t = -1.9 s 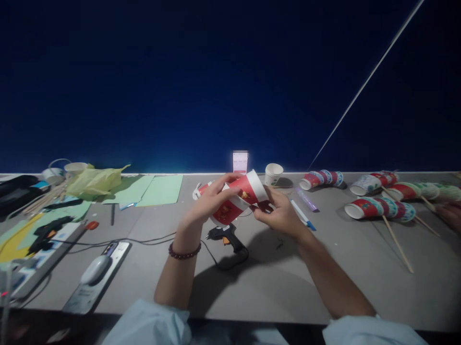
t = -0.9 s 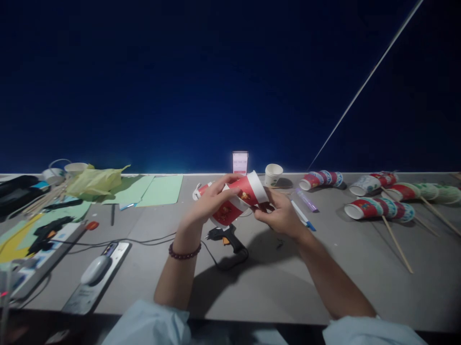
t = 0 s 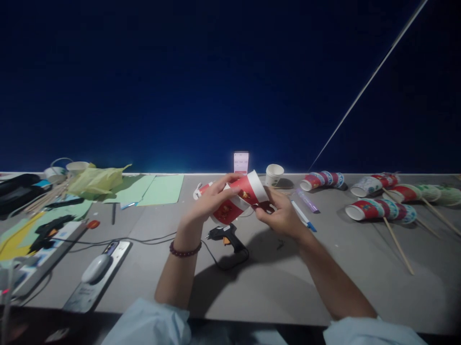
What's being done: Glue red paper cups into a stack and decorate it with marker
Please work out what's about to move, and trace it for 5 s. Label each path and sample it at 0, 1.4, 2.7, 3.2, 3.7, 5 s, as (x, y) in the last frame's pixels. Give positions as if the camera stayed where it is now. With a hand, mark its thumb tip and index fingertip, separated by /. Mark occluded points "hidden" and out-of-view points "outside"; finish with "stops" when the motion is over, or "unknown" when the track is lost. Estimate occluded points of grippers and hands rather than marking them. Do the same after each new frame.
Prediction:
stack of red paper cups: (238, 197) (244, 188) (223, 186) (220, 207) (226, 214) (229, 221)
black hot glue gun: (228, 238) (228, 238) (232, 235) (286, 237) (271, 242) (260, 248)
left hand: (241, 187)/(246, 180) (246, 208)/(245, 165) (233, 196)/(216, 161) (218, 203)/(220, 191) (225, 225)/(221, 200) (226, 238)/(223, 208)
right hand: (256, 207)/(250, 202) (260, 206)/(265, 174) (235, 247)/(237, 242) (279, 250)/(283, 250) (265, 253)/(267, 243) (254, 256)/(249, 250)

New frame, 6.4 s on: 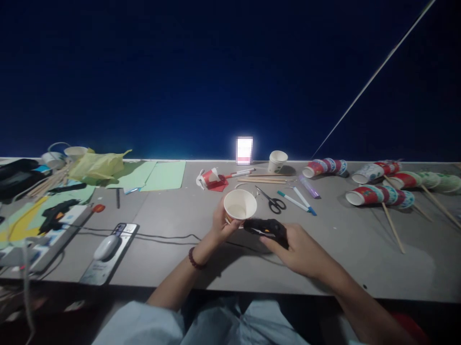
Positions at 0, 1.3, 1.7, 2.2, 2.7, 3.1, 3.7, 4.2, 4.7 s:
stack of red paper cups: (239, 206) (239, 203) (233, 202) (230, 203) (232, 207) (234, 203) (255, 203) stops
black hot glue gun: (267, 229) (262, 245) (284, 216) (255, 212) (251, 215) (250, 217) hidden hidden hidden
left hand: (238, 221)/(234, 193) (238, 210)/(237, 193) (221, 192)/(231, 190) (220, 186)/(232, 185) (226, 214)/(239, 194) (224, 208)/(240, 195) (232, 195)/(255, 186) (233, 189)/(251, 186) (235, 191)/(253, 186)
right hand: (263, 237)/(267, 246) (274, 244)/(264, 238) (275, 219)/(269, 222) (255, 211)/(255, 215) (243, 217)/(247, 208) (246, 217)/(246, 212) (260, 240)/(274, 163) (253, 222)/(253, 176) (261, 217)/(257, 175)

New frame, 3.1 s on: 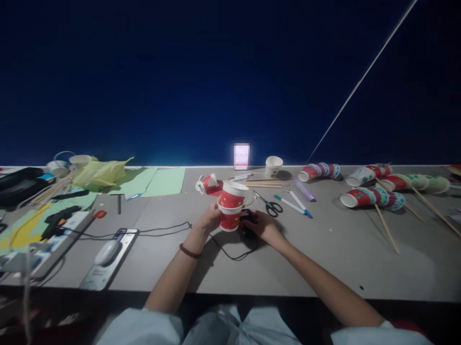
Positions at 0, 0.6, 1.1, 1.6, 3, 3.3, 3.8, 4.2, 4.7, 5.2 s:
stack of red paper cups: (231, 206) (249, 204) (247, 203) (250, 203) (256, 191) (258, 181) (264, 184) stops
black hot glue gun: (249, 221) hidden hidden hidden (244, 210) stops
left hand: (221, 210)/(237, 199) (228, 196)/(250, 189) (229, 192)/(246, 189) (230, 193)/(248, 189) (236, 175)/(245, 173) (246, 189)/(250, 164) (258, 205)/(254, 164) (260, 203)/(257, 166) (260, 204)/(252, 160) (258, 209)/(249, 159)
right hand: (244, 221)/(245, 216) (252, 236)/(263, 167) (246, 221)/(245, 179) (254, 216)/(248, 177) (246, 206)/(260, 173) (252, 194)/(272, 165) (252, 196)/(276, 167) (253, 197)/(278, 168) (259, 196)/(277, 166) (261, 196)/(275, 167)

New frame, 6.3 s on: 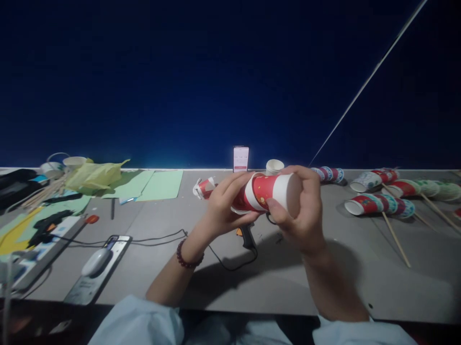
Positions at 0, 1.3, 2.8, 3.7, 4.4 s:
stack of red paper cups: (262, 194) (249, 179) (255, 188) stops
left hand: (264, 214)/(261, 175) (245, 195)/(243, 166) (251, 193)/(246, 168) (254, 196)/(247, 173) (256, 198)/(247, 171)
right hand: (266, 200)/(283, 173) (260, 188)/(266, 160) (260, 199)/(264, 171) (258, 205)/(264, 176) (258, 203)/(267, 172)

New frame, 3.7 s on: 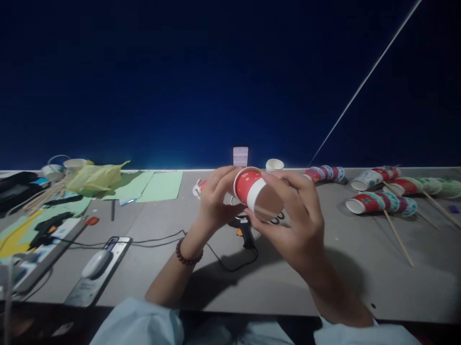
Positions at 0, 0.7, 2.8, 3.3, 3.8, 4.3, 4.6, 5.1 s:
stack of red paper cups: (254, 191) (255, 189) (188, 193) (196, 191) (210, 201) (226, 212) (228, 215) (226, 217)
single red paper cup: hidden hidden hidden hidden (288, 163) (253, 197) (251, 200) (249, 202)
left hand: (253, 196)/(246, 172) (255, 197)/(245, 170) (190, 190)/(188, 190) (200, 193)/(193, 187) unknown
right hand: (257, 204)/(261, 175) (257, 202)/(265, 171) (268, 167)/(269, 163) unknown

